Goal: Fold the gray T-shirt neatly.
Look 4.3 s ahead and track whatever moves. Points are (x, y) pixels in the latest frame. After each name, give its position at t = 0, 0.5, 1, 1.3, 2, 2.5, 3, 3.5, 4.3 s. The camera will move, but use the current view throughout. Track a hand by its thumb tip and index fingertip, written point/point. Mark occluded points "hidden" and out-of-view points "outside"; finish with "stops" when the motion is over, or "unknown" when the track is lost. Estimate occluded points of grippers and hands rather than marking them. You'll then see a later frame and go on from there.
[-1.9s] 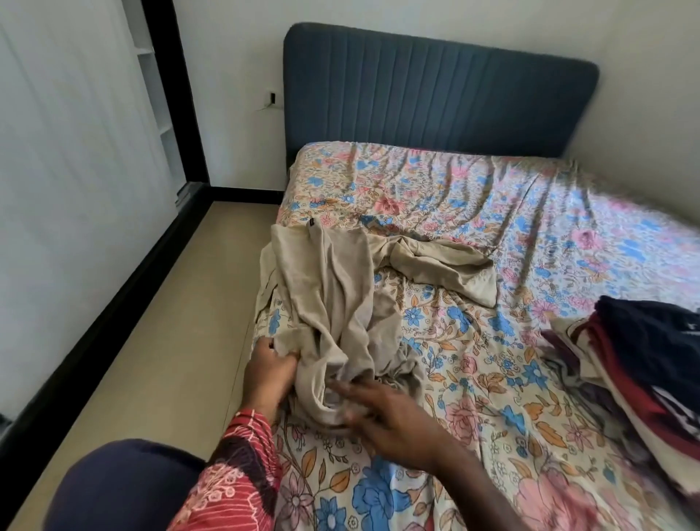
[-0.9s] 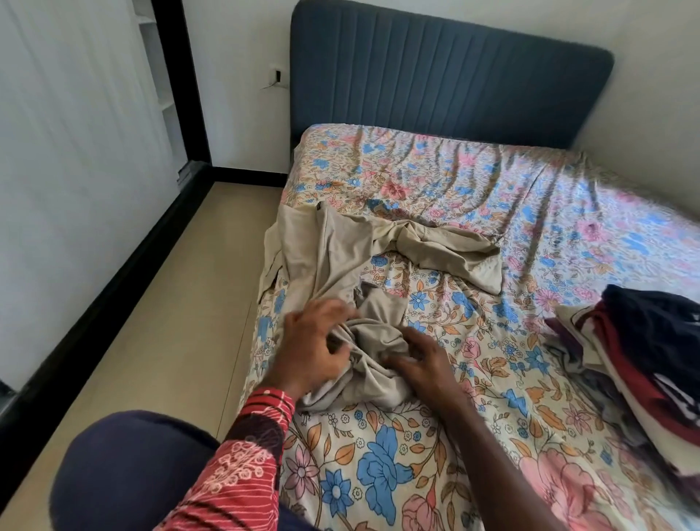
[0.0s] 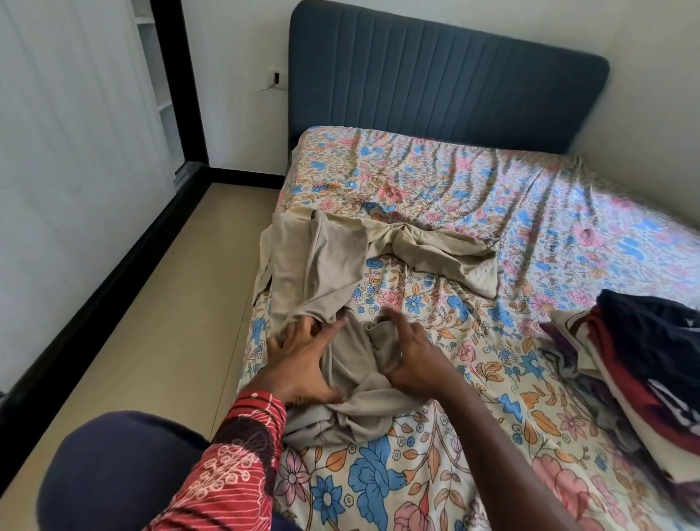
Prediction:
gray T-shirt: (345, 334) (347, 339) (341, 340) (327, 324) (360, 326) (347, 302) (350, 289) (355, 299) (390, 279)
left hand: (349, 386)/(349, 321) (354, 397)/(332, 315) (357, 356)/(332, 360) (388, 378)/(384, 346) (368, 383)/(358, 361) (306, 309)/(321, 314) (324, 334)/(341, 314) (321, 362)/(330, 342) (361, 225)/(354, 234)
right hand: (380, 366)/(381, 327) (407, 409)/(462, 373) (426, 412)/(413, 432) (413, 397)/(397, 389) (395, 395)/(391, 371) (404, 310)/(414, 305) (395, 344)/(398, 338) (346, 362)/(347, 341) (435, 223)/(439, 226)

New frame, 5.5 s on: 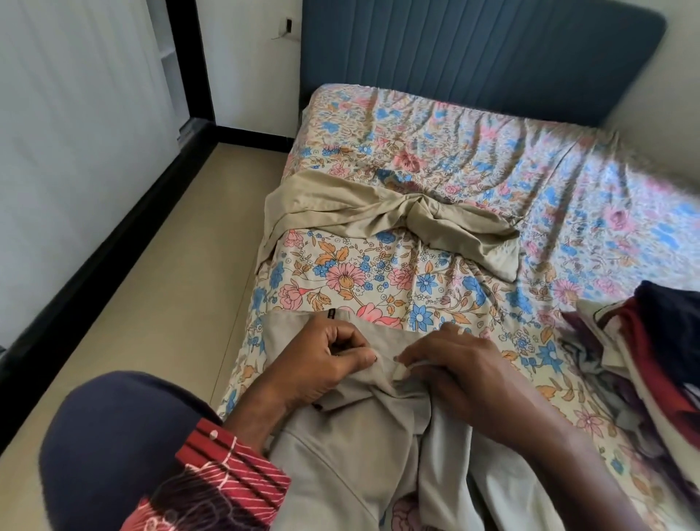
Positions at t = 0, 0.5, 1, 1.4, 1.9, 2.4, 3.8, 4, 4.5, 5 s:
gray T-shirt: (392, 427) (393, 430) (384, 430) (379, 433) (379, 436) (374, 441) (394, 427) (390, 426) (384, 425) (382, 422)
left hand: (377, 356)/(370, 367) (375, 349)/(378, 357) (374, 351)/(375, 363) (374, 352)/(372, 360) (373, 348)/(372, 357) (364, 349)/(361, 354) (336, 321)/(339, 326) (334, 319)/(337, 325) (342, 308)/(347, 320) (340, 308)/(344, 319)
right hand: (420, 363)/(401, 361) (426, 342)/(402, 337) (405, 349)/(394, 348) (388, 353)/(383, 345) (383, 349)/(377, 348) (380, 347)/(376, 331) (413, 308)/(406, 301) (387, 304)/(373, 305) (364, 310)/(349, 308) (351, 304)/(333, 298)

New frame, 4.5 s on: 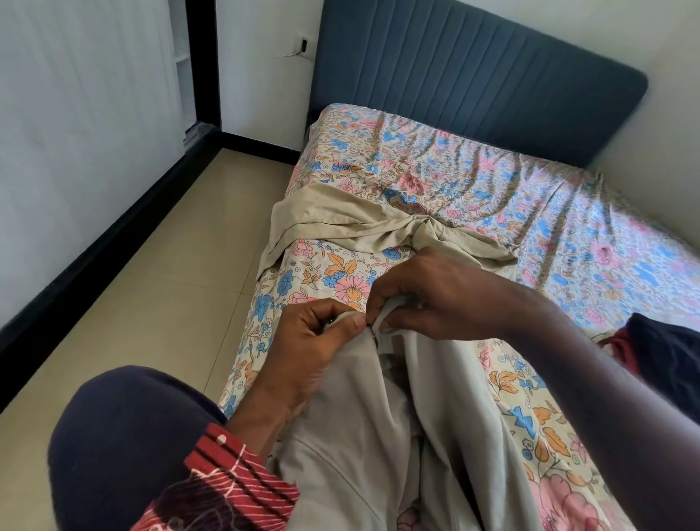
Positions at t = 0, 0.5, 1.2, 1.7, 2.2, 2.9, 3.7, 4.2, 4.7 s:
gray T-shirt: (402, 432) (398, 431) (399, 424) (402, 431) (400, 423) (390, 425) (388, 426) (396, 392) (408, 135)
left hand: (365, 317)/(368, 329) (361, 317)/(363, 327) (353, 332)/(348, 318) (360, 334)/(351, 342) (351, 318)/(351, 322) (349, 314)/(353, 317) (335, 304)/(337, 305) (348, 233)/(337, 240) outside
right hand: (385, 320)/(372, 317) (372, 314)/(355, 306) (408, 293)/(405, 287) (391, 311)/(384, 314) (388, 296)/(384, 292) (359, 305)/(356, 303) (333, 297)/(331, 293) (414, 251)/(447, 272) outside

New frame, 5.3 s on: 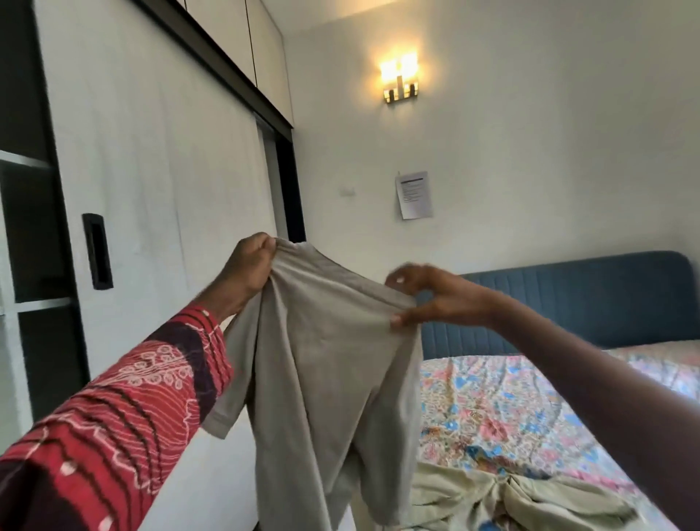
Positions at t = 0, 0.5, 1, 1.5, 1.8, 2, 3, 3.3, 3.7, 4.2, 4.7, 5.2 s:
gray T-shirt: (328, 383) (387, 421) (359, 417) (393, 402) (393, 390) (407, 379) (460, 395) (511, 425) (551, 500) outside outside outside
left hand: (271, 242)/(272, 258) (331, 330)/(328, 326) (301, 279)/(315, 281) (293, 267)/(288, 280) (302, 279)/(288, 283) (273, 260)/(284, 262) (357, 291)/(313, 229) (340, 252)/(286, 166) (381, 367)/(363, 309) outside/(410, 484) outside/(393, 526) outside
right hand: (388, 323)/(390, 306) (384, 295)/(395, 292) (425, 356)/(408, 330) (433, 251)/(451, 269) (462, 242)/(492, 257) (466, 222)/(478, 247) (541, 266)/(564, 195) (653, 234)/(699, 109) (637, 337)/(632, 271) (602, 508)/(601, 506) (583, 517)/(605, 527) (641, 500)/(675, 517)

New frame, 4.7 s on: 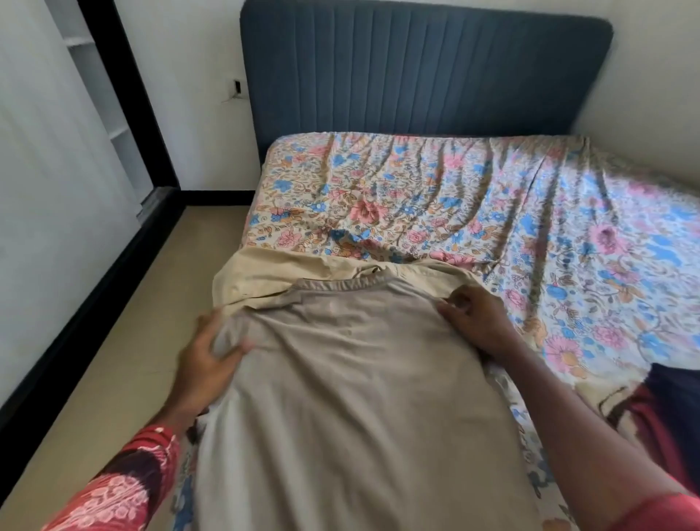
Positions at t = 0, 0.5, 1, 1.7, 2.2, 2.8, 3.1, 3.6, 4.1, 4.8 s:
gray T-shirt: (361, 416) (371, 449) (384, 503) outside outside outside outside (387, 499) (395, 483) outside
left hand: (256, 341)/(226, 325) (182, 353)/(181, 354) (214, 396)/(180, 410) outside outside outside outside outside outside outside
right hand: (448, 303)/(464, 309) (516, 287)/(536, 299) (510, 385)/(546, 356) outside outside outside outside (178, 466)/(178, 425) (198, 383)/(191, 368) outside

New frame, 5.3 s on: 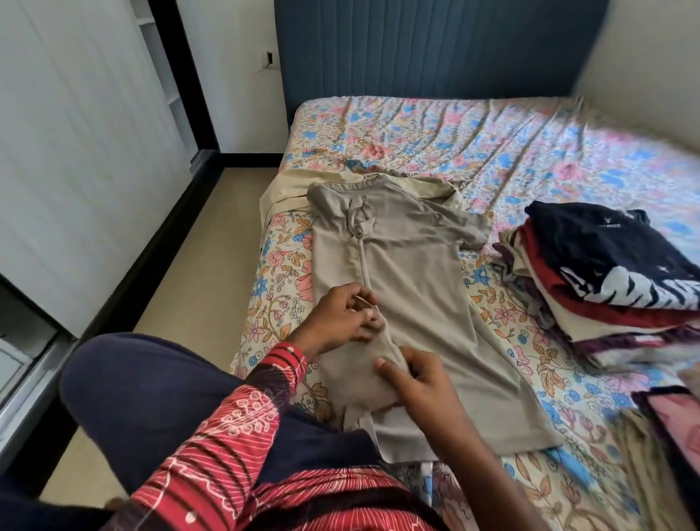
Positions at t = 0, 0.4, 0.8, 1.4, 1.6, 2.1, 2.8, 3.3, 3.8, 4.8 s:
gray T-shirt: (405, 307) (406, 304) (408, 323) (397, 292) (395, 291) (376, 279) (378, 304) (377, 309) (371, 309) (361, 268)
left hand: (370, 318)/(375, 307) (383, 382)/(390, 321) (446, 296)/(446, 287) (457, 293)/(466, 294) (469, 285)/(458, 288) (412, 281)/(399, 276) (387, 291)/(380, 288) (383, 332)/(380, 326) (324, 393)/(348, 387) (328, 319)/(325, 333)
right hand: (375, 360)/(377, 374) (404, 386)/(430, 389) (457, 249)/(464, 258) (467, 223)/(478, 227) (469, 213)/(476, 215) (372, 191)/(375, 183) (419, 379)/(425, 347) (410, 382)/(404, 361) (455, 383)/(409, 357) (405, 306)/(414, 304)

